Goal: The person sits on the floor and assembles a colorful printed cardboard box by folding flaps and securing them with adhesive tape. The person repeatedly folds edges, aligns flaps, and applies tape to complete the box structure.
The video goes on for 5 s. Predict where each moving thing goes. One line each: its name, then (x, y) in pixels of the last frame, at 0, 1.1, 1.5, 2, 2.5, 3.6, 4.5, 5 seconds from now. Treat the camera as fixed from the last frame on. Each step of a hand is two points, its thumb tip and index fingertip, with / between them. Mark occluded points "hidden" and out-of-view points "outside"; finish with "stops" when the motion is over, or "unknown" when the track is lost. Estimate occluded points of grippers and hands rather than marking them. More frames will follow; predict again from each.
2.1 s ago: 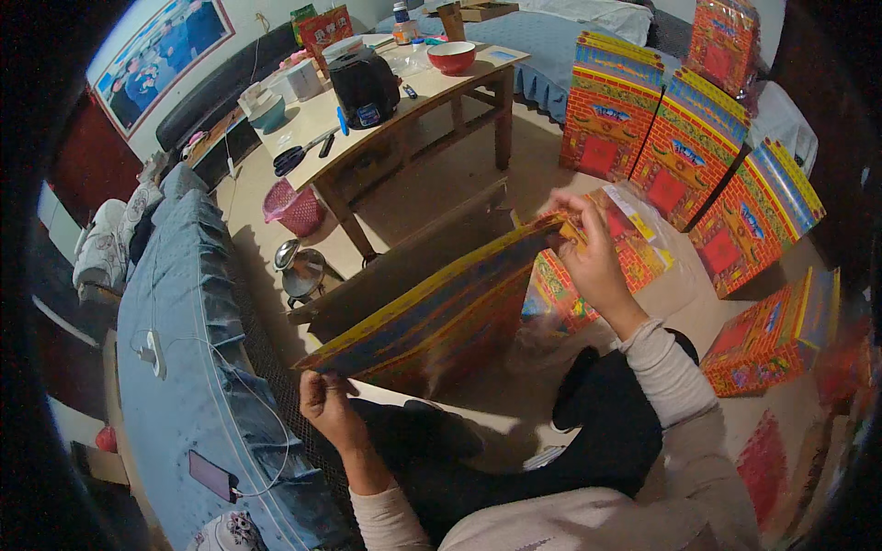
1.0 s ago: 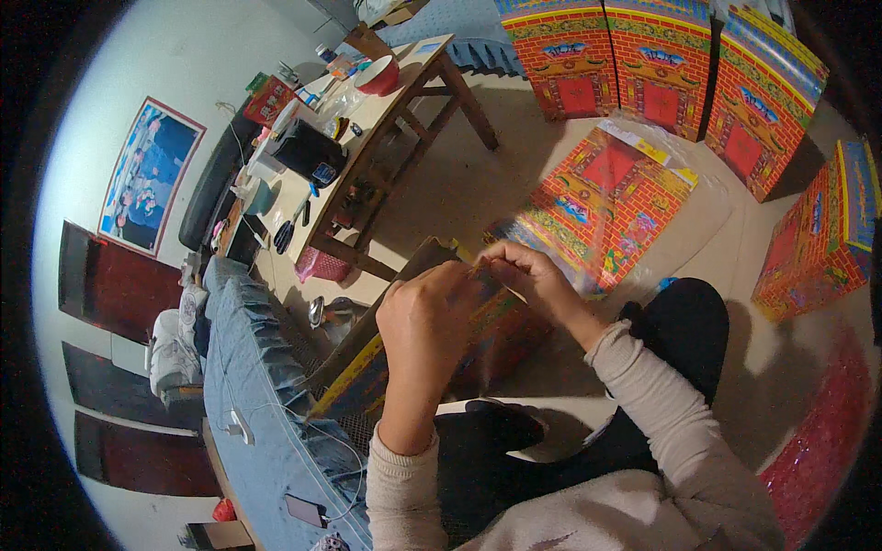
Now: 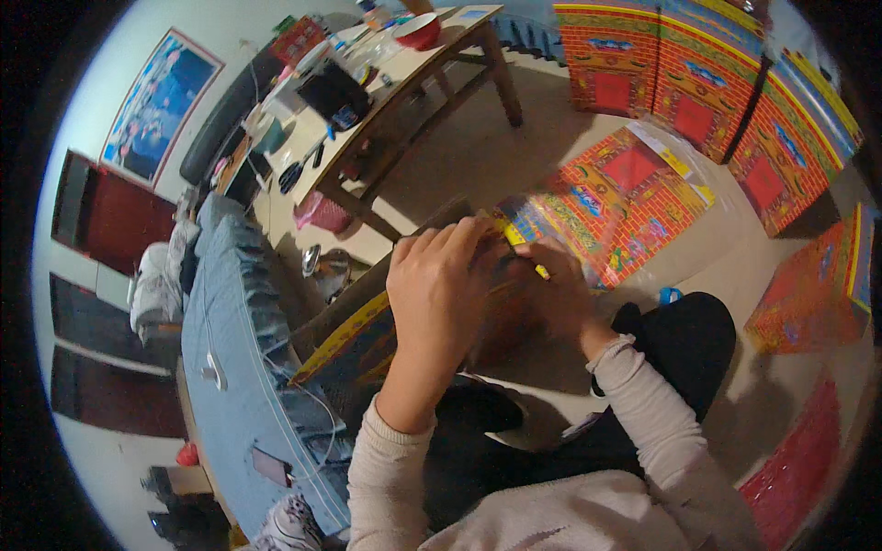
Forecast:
colorful printed cardboard box: (462, 310) (419, 301) (434, 311) (438, 304) (424, 297) (419, 301) (410, 301) (408, 299)
left hand: (495, 249)/(487, 226) (382, 305)/(371, 308) (378, 381)/(420, 350) (417, 344)/(433, 341) (403, 324)/(393, 319) (396, 289)/(383, 289) (340, 293)/(361, 296) (345, 330)/(320, 301)
right hand: (518, 263)/(514, 252) (523, 252)/(534, 251) (535, 281)/(528, 262) (517, 268)/(530, 279) (519, 251)/(545, 282) (546, 255)/(546, 243) (428, 253)/(439, 245) (454, 250)/(452, 239)

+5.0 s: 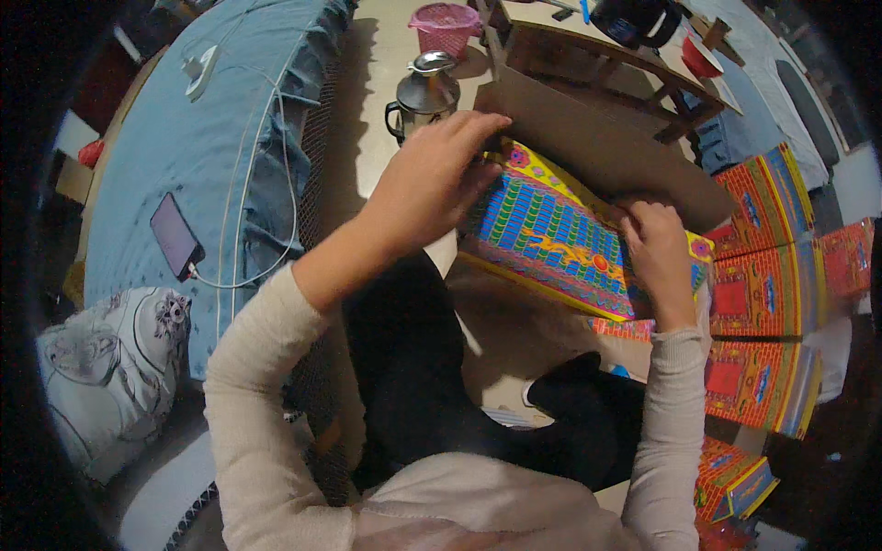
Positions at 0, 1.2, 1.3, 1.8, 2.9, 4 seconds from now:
colorful printed cardboard box: (572, 220) (595, 238) (599, 241) (612, 241) (579, 228) (577, 245)
left hand: (500, 181)/(508, 126) (512, 298)/(550, 230) (513, 298)/(550, 230) (594, 287)/(618, 218) (615, 256)/(606, 220) (545, 307)/(602, 260)
right hand: (621, 222)/(627, 213) (677, 281)/(694, 254) (680, 284)/(698, 258) (673, 297)/(691, 257) (625, 328)/(648, 284) (628, 331)/(646, 298)

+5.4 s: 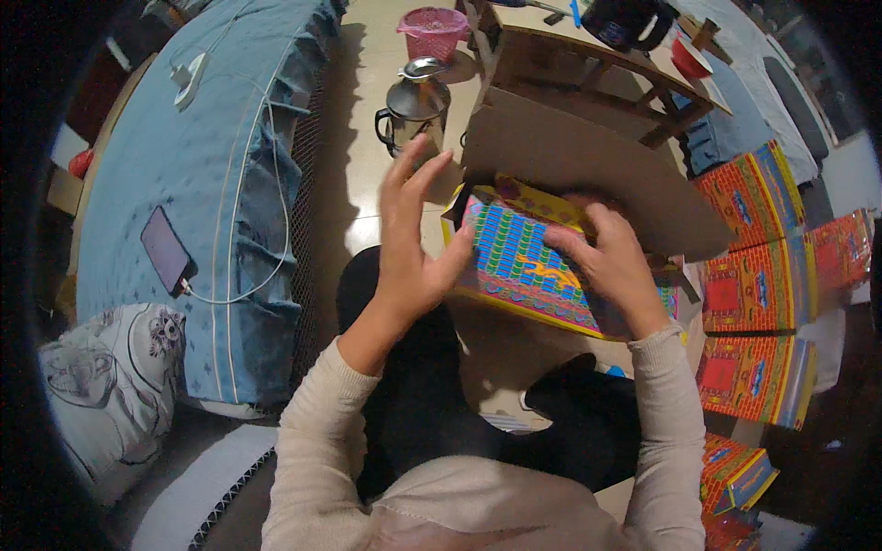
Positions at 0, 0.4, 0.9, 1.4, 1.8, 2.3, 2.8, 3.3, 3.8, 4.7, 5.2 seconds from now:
colorful printed cardboard box: (558, 227) (566, 248) (559, 250) (557, 250) (569, 251) (560, 257) (597, 270) (614, 255) (596, 260) (605, 237) (599, 244)
left hand: (466, 227)/(449, 156) (489, 322)/(537, 272) (494, 312)/(533, 275) (492, 317)/(528, 286) (483, 300)/(506, 277) (447, 244)/(450, 196) (434, 232)/(439, 209) (426, 220)/(435, 212) (420, 220)/(425, 206) (452, 127)/(459, 128) (518, 112)/(505, 62)
right hand: (545, 234)/(574, 224) (533, 243)/(551, 230) (527, 248)/(525, 224) (527, 246)/(524, 229) (555, 239)/(555, 212) (598, 263)/(590, 228) (585, 271)/(593, 221) (706, 284)/(730, 255) (695, 257)/(695, 230) (705, 273)/(703, 271) (677, 300)/(678, 301)

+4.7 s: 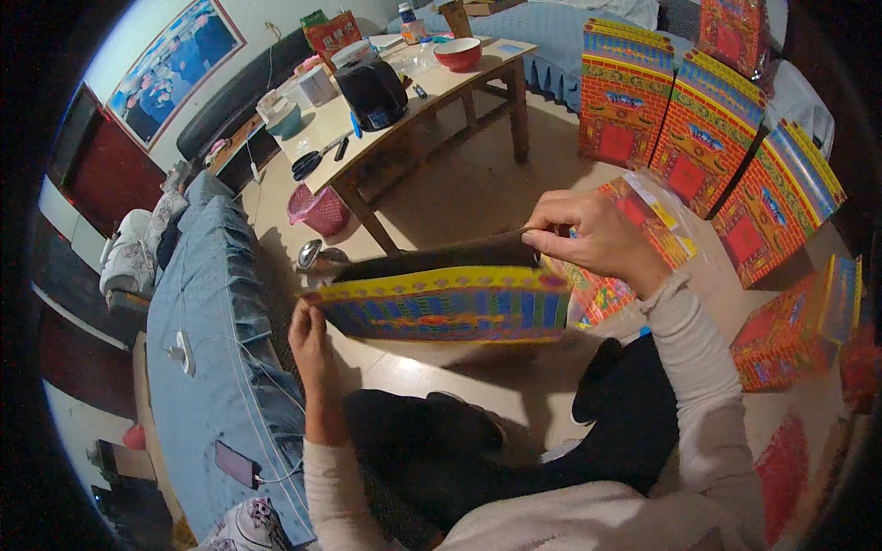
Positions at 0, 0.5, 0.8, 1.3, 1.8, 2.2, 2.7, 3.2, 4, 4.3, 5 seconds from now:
colorful printed cardboard box: (438, 292) (423, 308) (424, 297) (447, 300) (456, 299) (456, 295) (459, 290) stops
left hand: (314, 305)/(323, 298) (326, 272)/(299, 251) (462, 327)/(450, 275) (472, 326)/(500, 287) (469, 330)/(493, 310) (477, 319)/(489, 308) (475, 316)/(481, 305) (482, 319)/(483, 305) (466, 303)/(472, 261) (475, 302)/(483, 271) (476, 304)/(479, 287)
right hand: (534, 239)/(538, 235) (521, 286)/(530, 284) (500, 274)/(507, 270) (511, 310)/(518, 285) (502, 331)/(513, 294) (501, 328)/(513, 291) (511, 318)/(519, 291) (509, 285)/(511, 254) (504, 291)/(503, 277) (503, 296)/(496, 282) (505, 306)/(495, 284)

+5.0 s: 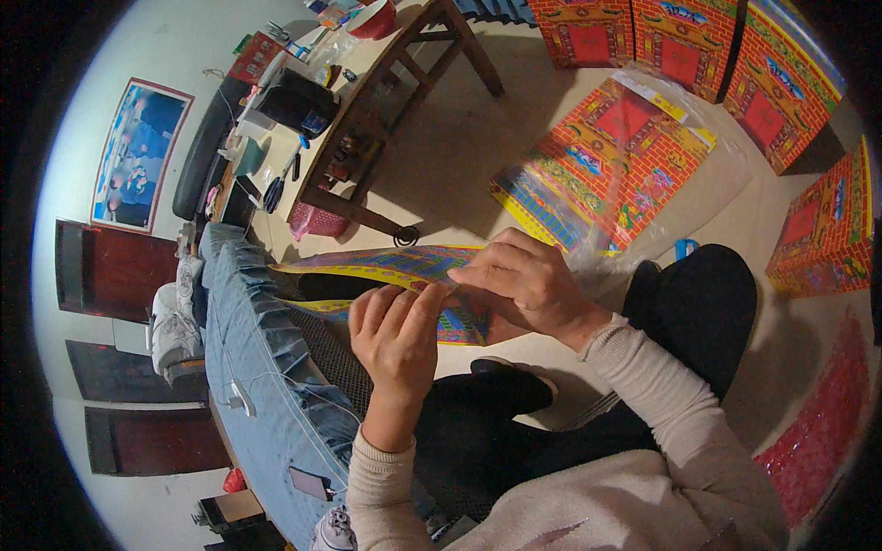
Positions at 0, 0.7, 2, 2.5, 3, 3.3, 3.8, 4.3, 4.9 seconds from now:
colorful printed cardboard box: (420, 292) (416, 290) (419, 295) (418, 291) (427, 290) (429, 289) (432, 289) (434, 289) (472, 293)
left hand: (444, 300)/(436, 285) (446, 291)/(437, 283) (446, 309)/(453, 295) (444, 313)/(451, 296) (441, 308)/(448, 288) (443, 315)/(453, 293) (443, 325)/(462, 296) (439, 327)/(458, 297) (407, 320)/(432, 297)
right hand: (479, 291)/(457, 273) (477, 311)/(464, 287) (484, 304)/(482, 277) (476, 302)/(481, 273) (484, 281)/(491, 252) (490, 271)/(489, 250) (488, 255)/(485, 250) (485, 250)/(483, 244) (735, 248)/(734, 237)

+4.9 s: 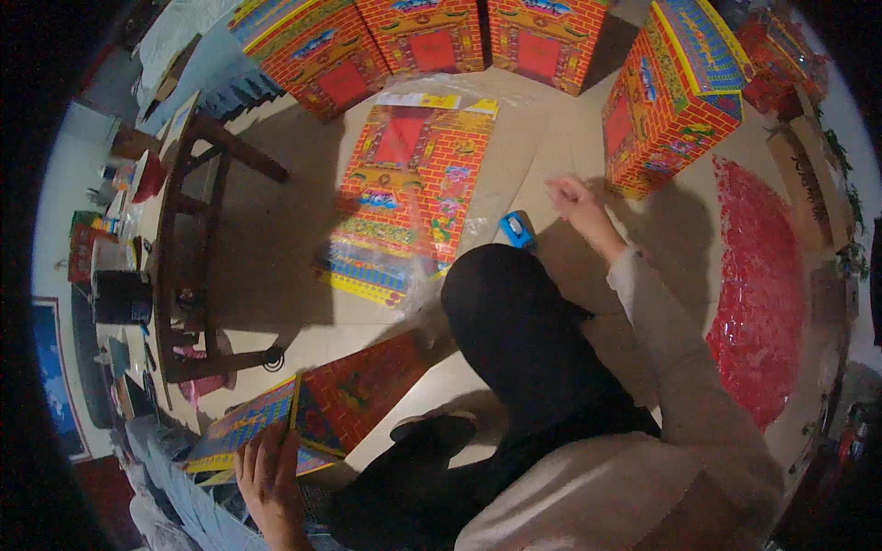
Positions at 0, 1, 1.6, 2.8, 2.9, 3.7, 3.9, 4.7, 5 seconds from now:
colorful printed cardboard box: (314, 408) (320, 400) (317, 407) (316, 403) (317, 402) (282, 421) stops
strip of clear adhesive tape: hidden hidden (522, 261) hidden hidden (291, 353) (291, 359) (301, 369) (307, 369)
left hand: (282, 457)/(285, 431) (273, 458)/(272, 446) (270, 467)/(270, 452) (283, 463)/(281, 442) (285, 463)/(282, 442) (303, 453)/(296, 425) stops
right hand: (551, 200)/(547, 190) (520, 246)/(522, 250) (521, 259)/(522, 262) (530, 263)/(532, 262) (528, 261)/(530, 260) (295, 364)/(283, 345) (291, 370)/(286, 353) (298, 379)/(304, 363) (312, 381)/(304, 362)

